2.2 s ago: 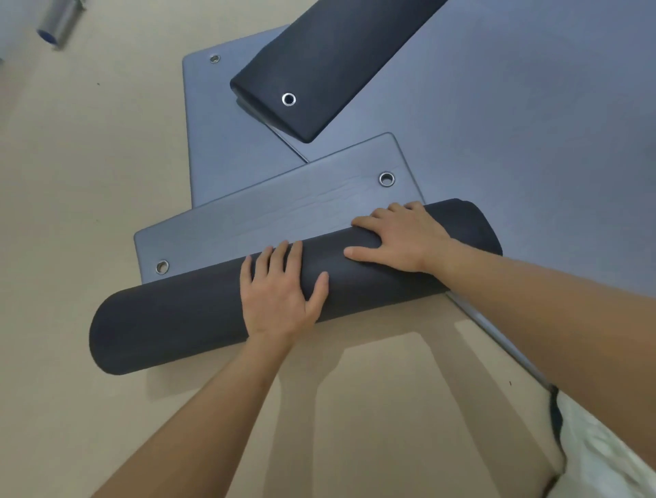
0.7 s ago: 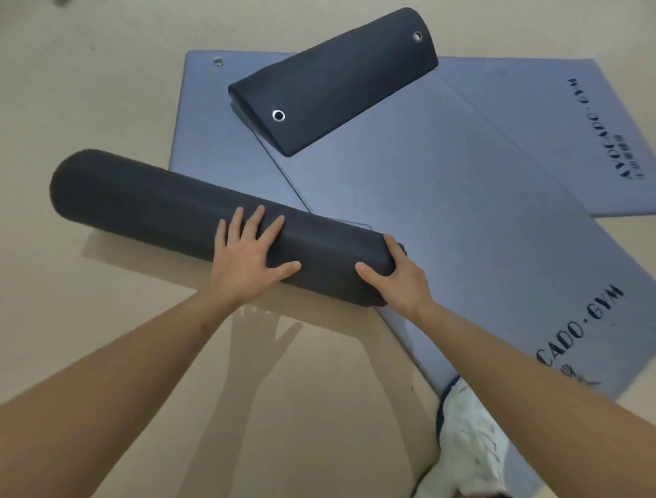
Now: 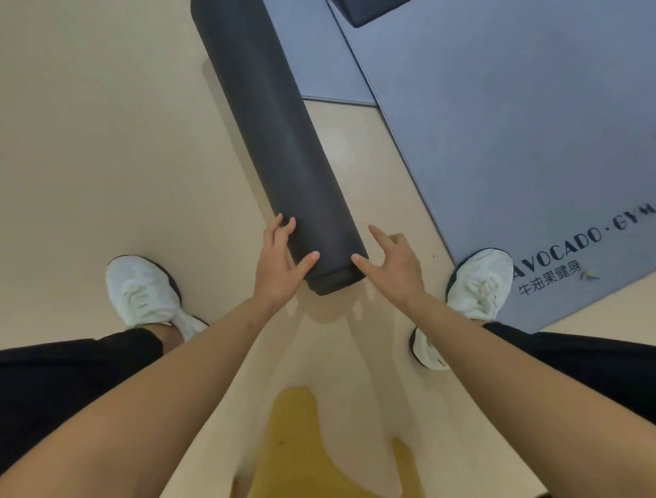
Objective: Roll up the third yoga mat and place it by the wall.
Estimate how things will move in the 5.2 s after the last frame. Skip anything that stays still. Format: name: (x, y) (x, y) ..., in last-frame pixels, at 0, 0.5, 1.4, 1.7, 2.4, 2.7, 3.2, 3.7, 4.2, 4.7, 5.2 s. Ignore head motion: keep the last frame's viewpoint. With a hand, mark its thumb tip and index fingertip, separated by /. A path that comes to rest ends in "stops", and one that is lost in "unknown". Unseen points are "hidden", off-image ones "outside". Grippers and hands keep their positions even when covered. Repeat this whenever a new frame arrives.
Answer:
black and blue-grey yoga mat: (282, 139) (324, 137) (313, 112) (305, 96) (361, 99) (396, 16) (363, 55) (278, 16) outside outside outside
left hand: (316, 251)/(292, 220) (350, 250)/(339, 201) (368, 234)/(322, 176) (326, 169)/(308, 133) outside outside unknown
right hand: (354, 253)/(373, 224) (396, 233)/(403, 205) (373, 230)/(400, 166) (366, 151)/(391, 91) outside outside unknown

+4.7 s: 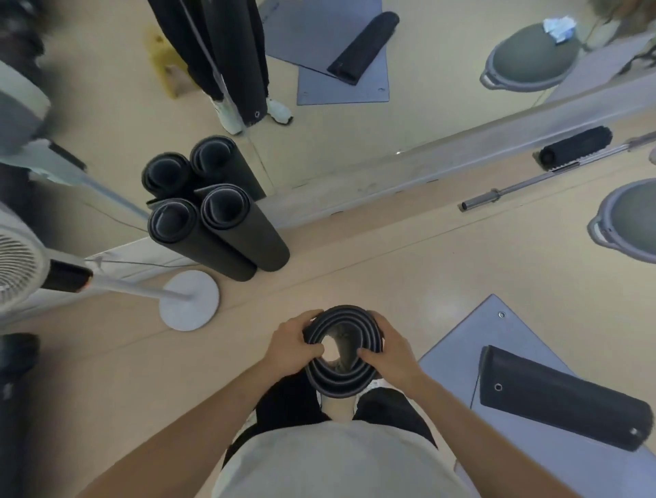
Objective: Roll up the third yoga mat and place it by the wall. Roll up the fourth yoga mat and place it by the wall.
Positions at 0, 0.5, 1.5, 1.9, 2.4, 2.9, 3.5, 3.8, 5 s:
black and blue-grey yoga mat: (342, 349) (311, 234) (277, 185) (279, 185) (293, 218) stops
black and blue-grey yoga mat: (548, 447) (548, 447) (548, 447) (548, 447) (548, 447) (548, 447) (548, 447) (548, 447) outside
left hand: (320, 353)/(325, 316) (294, 236)/(299, 214) (271, 198)/(268, 181) (269, 210)/(269, 196) (310, 294)/(319, 292) outside outside outside outside
right hand: (358, 350)/(360, 312) (329, 236)/(328, 211) (289, 178)/(295, 183) (307, 217)/(314, 219) (357, 338)/(363, 340) outside outside outside outside

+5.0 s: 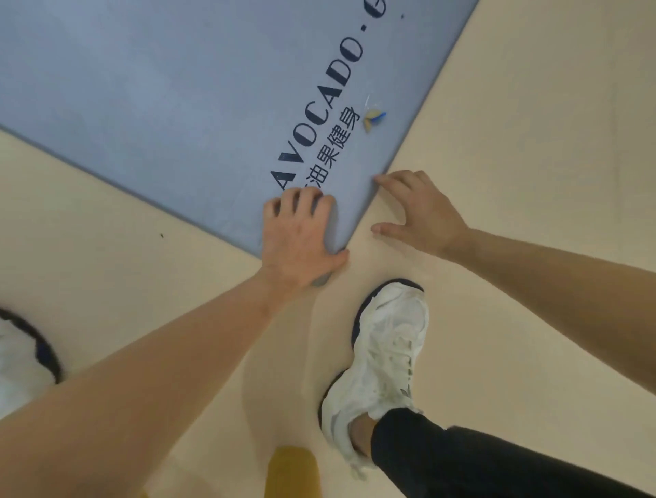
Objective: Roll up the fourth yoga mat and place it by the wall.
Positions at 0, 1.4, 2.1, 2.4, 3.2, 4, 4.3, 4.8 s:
black and blue-grey yoga mat: (205, 82) outside outside outside (31, 131) (117, 214) (127, 217) (136, 218)

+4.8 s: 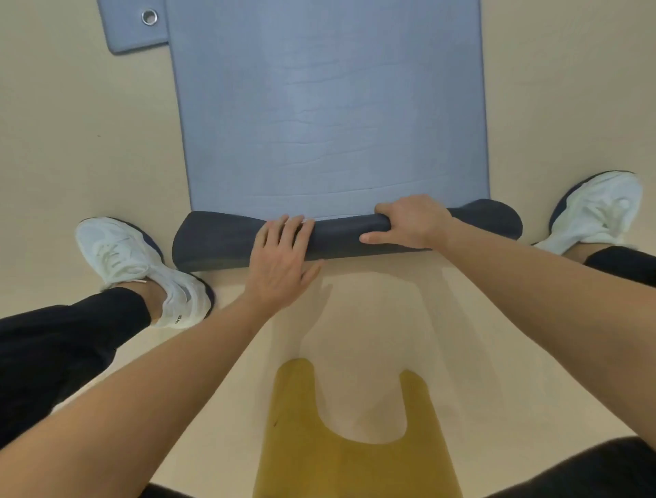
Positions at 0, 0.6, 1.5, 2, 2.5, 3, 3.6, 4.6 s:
black and blue-grey yoga mat: (336, 169) (336, 147) (331, 115) (330, 83) (324, 52) (327, 46) (347, 189) (360, 187)
left hand: (320, 258)/(303, 220) (332, 210)/(315, 175) (329, 196)/(308, 151) (325, 130)/(310, 113) (325, 147)/(310, 78) (328, 118)/(310, 58) (346, 268)/(329, 222) (359, 245)/(354, 192)
right hand: (363, 236)/(392, 225) (369, 191)/(391, 166) (374, 170)/(379, 140) (365, 154)/(384, 108) (363, 73)/(376, 34) (376, 116)/(383, 51) (400, 265)/(401, 212) (403, 243)/(414, 203)

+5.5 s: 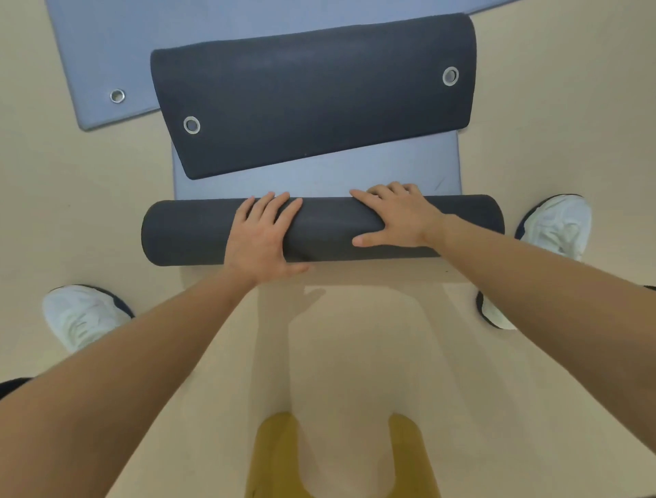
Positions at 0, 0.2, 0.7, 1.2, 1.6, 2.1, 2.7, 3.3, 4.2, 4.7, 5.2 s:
black and blue-grey yoga mat: (321, 200) (322, 187) (318, 184) (316, 275) (310, 269) (311, 266) (302, 250) (306, 238) (304, 197) (291, 158) (284, 135)
left hand: (310, 264)/(294, 202) (316, 239)/(297, 181) (322, 221)/(298, 186) (322, 313)/(304, 268) (336, 309)/(313, 257) (337, 323)/(313, 270) (336, 304)/(309, 253) (321, 264)/(300, 233) (324, 236)/(302, 186) (300, 197)/(281, 146) (298, 182)/(277, 107)
right hand: (354, 237)/(356, 191) (358, 199)/(372, 177) (366, 231)/(375, 180) (369, 314)/(368, 267) (433, 203)/(457, 187) (459, 188)/(465, 188) (415, 148)/(429, 122) (358, 304)/(356, 235) (353, 225)/(368, 189) (343, 184)/(352, 128) (333, 182)/(336, 111)

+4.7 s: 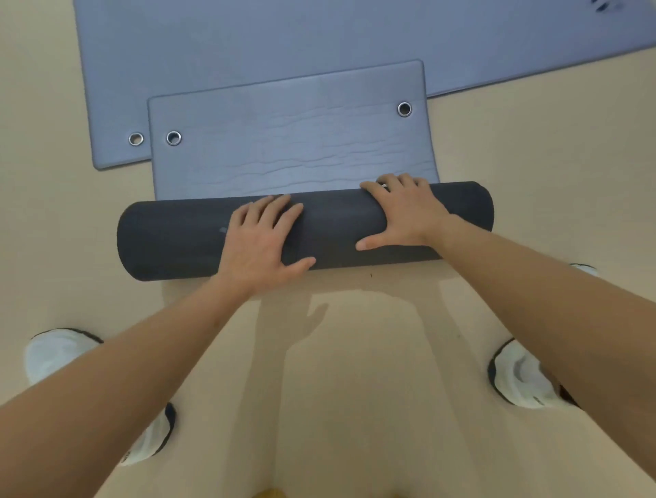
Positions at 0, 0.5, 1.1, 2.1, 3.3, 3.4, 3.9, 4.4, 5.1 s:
black and blue-grey yoga mat: (304, 216) (299, 192) (313, 275) (307, 271) (290, 210) (296, 203) (285, 215) (247, 273) (119, 372)
left hand: (312, 258)/(295, 204) (310, 241)/(294, 164) (318, 320)/(302, 257) (319, 291)/(298, 231) (344, 233)/(337, 179) (345, 216)/(333, 174) (407, 308)/(383, 244) (349, 378)/(329, 276) (286, 456)/(191, 329)
right hand: (356, 245)/(366, 188) (345, 242)/(352, 171) (353, 315)/(355, 249) (405, 231)/(420, 205) (428, 288)/(470, 234) (429, 269)/(484, 225) (436, 270)/(472, 235) (399, 304)/(427, 267) (306, 409)/(309, 369)

